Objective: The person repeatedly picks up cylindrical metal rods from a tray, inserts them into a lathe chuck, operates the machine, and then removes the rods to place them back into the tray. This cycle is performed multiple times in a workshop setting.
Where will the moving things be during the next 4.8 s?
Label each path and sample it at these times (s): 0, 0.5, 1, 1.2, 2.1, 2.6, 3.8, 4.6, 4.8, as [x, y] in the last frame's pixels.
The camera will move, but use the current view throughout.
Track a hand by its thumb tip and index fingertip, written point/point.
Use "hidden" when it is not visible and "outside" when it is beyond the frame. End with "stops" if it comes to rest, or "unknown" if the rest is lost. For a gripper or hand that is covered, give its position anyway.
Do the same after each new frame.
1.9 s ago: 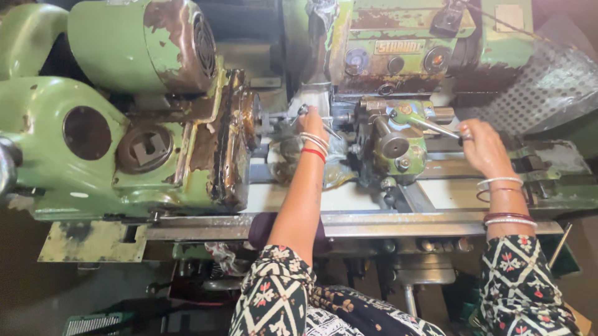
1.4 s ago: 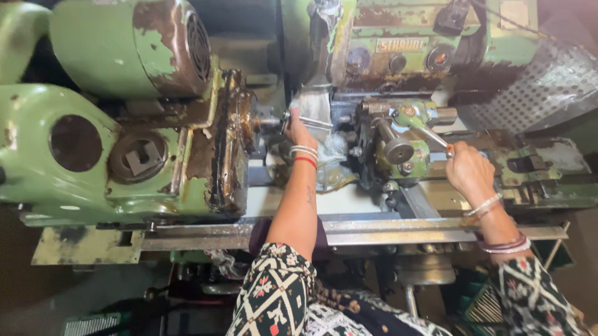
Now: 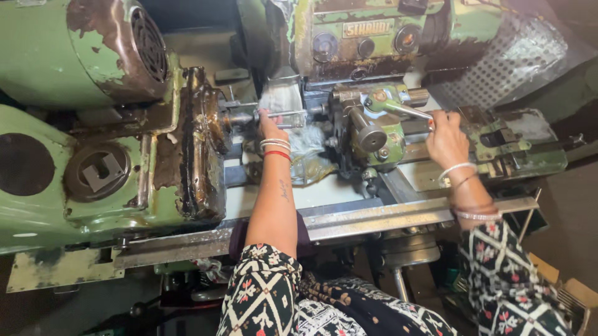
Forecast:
tailstock lever with black knob: [408, 111] [400, 133] stops
steel rod: [288, 126] [265, 139] [226, 162] [67, 291] outside outside hidden hidden hidden
steel rod: [284, 114] [276, 123] stops
metal ring clamp (drive dog): [252, 129] [241, 140] [223, 156] [56, 291] outside outside [223, 264] [199, 294] [206, 289]
metal ring clamp (drive dog): [259, 116] [250, 128] stops
left hand: [254, 104]/[265, 103] [308, 107]/[285, 113] [249, 155]/[219, 144] [59, 294]/[54, 283] outside outside outside outside outside
right hand: [431, 131]/[430, 119] [553, 206]/[556, 199] [380, 233]/[377, 231] [327, 247]/[326, 247] outside outside [238, 255]/[246, 262] [216, 283]/[220, 288] [223, 280]/[229, 285]

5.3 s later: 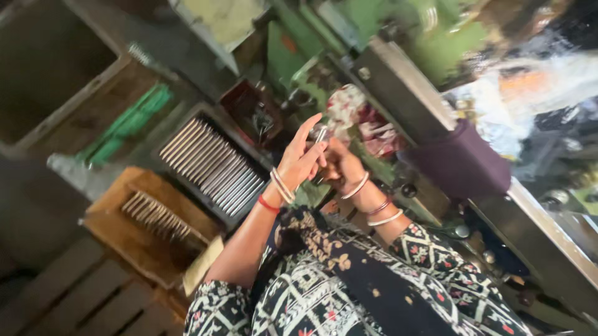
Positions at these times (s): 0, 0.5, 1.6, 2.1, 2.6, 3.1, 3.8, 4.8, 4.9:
steel rod: [317, 149] [344, 159] [392, 152] [477, 171] [591, 111] [589, 100] [585, 95] [585, 87] [583, 86]
metal ring clamp (drive dog): [320, 133] [349, 125] [387, 156] [466, 168] outside [587, 72] [579, 64] [577, 58] [574, 55]
left hand: [321, 148]/[320, 122] [341, 135]/[341, 113] [400, 158]/[381, 152] [454, 158]/[435, 155] [597, 68]/[587, 76] [573, 68]/[559, 70] [565, 61]/[554, 64] [568, 51]/[554, 58] [566, 45]/[552, 50]
right hand: [331, 143]/[319, 152] [355, 129]/[347, 135] [374, 152]/[363, 165] [546, 239]/[538, 237] outside outside outside outside outside

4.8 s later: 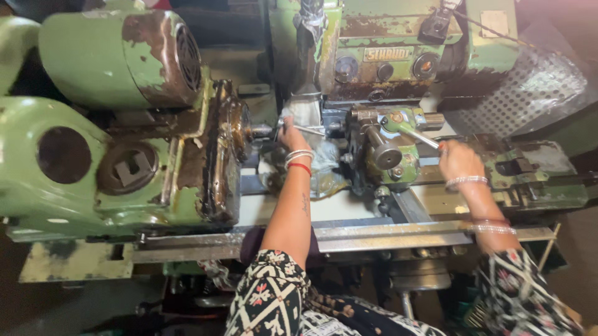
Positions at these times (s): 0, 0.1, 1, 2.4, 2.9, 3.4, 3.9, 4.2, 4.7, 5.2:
steel rod: [306, 127] [304, 126] [309, 148] hidden [274, 160] [205, 275] outside outside outside hidden
metal ring clamp (drive dog): [278, 131] hidden hidden hidden [269, 152] [197, 288] [204, 294] [193, 306] [251, 246] [275, 238]
left hand: [285, 114]/[289, 117] [280, 112]/[283, 115] [289, 122]/[286, 128] [326, 140]/[316, 142] [282, 165]/[264, 153] [194, 299]/[179, 298] [181, 331]/[159, 327] outside outside outside
right hand: [444, 150]/[445, 148] [441, 152]/[446, 154] [451, 141]/[452, 138] [581, 225]/[589, 213] [463, 264]/[470, 268] [259, 291]/[260, 293] [192, 304]/[195, 314] [188, 309]/[188, 314] [248, 261]/[250, 265] [272, 253]/[272, 259]

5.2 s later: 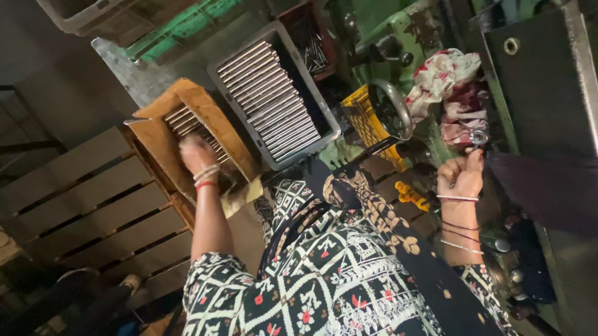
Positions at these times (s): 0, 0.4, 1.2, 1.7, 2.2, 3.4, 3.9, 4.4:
steel rod: hidden hidden [392, 109] [401, 116] [410, 121] [517, 154] outside outside
metal ring clamp (drive dog): [478, 137] [471, 122] [408, 89] [405, 105] [403, 119] [517, 154] outside outside
left hand: [195, 136]/[197, 137] [223, 151]/[222, 153] [404, 108]/[416, 78] [427, 108]/[427, 93] [418, 123]/[415, 121] [542, 153]/[522, 150] outside outside
right hand: [481, 151]/[472, 153] [476, 136]/[470, 144] [417, 102]/[401, 112] [425, 102]/[416, 104] [404, 112]/[392, 138] outside outside outside

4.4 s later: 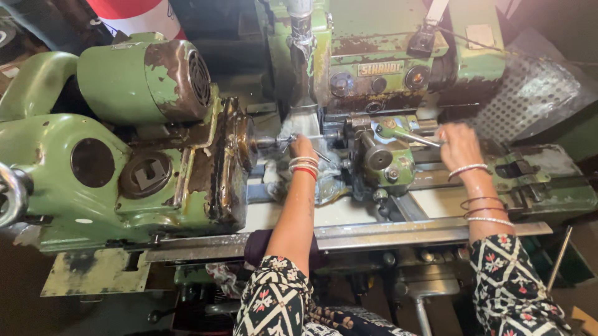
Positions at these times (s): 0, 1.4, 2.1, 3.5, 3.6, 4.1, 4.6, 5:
steel rod: [314, 137] [314, 137] [314, 137] [306, 151] [305, 150] [293, 155] [273, 161] [193, 314]
steel rod: [313, 150] [310, 142] [308, 143] [302, 138] [302, 137] [303, 138] [303, 138] hidden
metal ring clamp (drive dog): [283, 140] [283, 140] [283, 140] hidden hidden hidden [270, 159] [169, 307]
metal ring clamp (drive dog): [292, 139] [289, 134] [287, 135] [281, 138] [279, 137] [280, 139] [280, 139] hidden
left hand: [298, 131]/[303, 137] [292, 127]/[295, 132] [291, 128]/[297, 133] [282, 127]/[288, 129] [279, 127]/[289, 129] [318, 134]/[306, 139] [282, 166]/[263, 153] [179, 297]/[165, 302]
right hand: [446, 139]/[441, 134] [444, 146]/[440, 142] [444, 145]/[440, 142] [442, 148]/[442, 149] [436, 156]/[441, 156] [594, 201]/[590, 193] [489, 247]/[492, 246] [294, 290]/[296, 288]

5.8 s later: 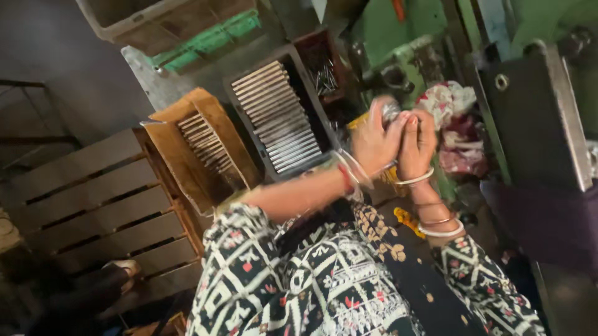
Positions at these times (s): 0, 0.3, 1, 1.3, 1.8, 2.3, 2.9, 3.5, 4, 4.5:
steel rod: [378, 117] [362, 114] hidden hidden hidden hidden hidden hidden hidden hidden
steel rod: hidden hidden hidden hidden hidden [295, 117] [379, 128] [375, 112] [407, 139] [409, 130]
metal ring clamp (drive dog): [391, 112] [415, 111] [469, 156] [459, 143] [455, 145] [408, 122] [394, 107] [411, 123] [423, 156] [411, 131]
left hand: [406, 116]/[392, 105] [372, 126]/[365, 117] [205, 154]/[208, 156] [222, 165]/[224, 167] [229, 167]/[221, 161] [306, 107]/[316, 113] [395, 115]/[399, 102] [427, 124]/[413, 114] [446, 171]/[433, 154] [432, 135]/[408, 129]
right hand: [415, 121]/[407, 122] [429, 117]/[427, 119] [475, 167]/[469, 173] [468, 158]/[463, 160] [463, 159]/[455, 162] [416, 133]/[408, 139] [418, 120]/[410, 123] [424, 126]/[402, 149] [431, 149]/[411, 165] [482, 231]/[471, 228]

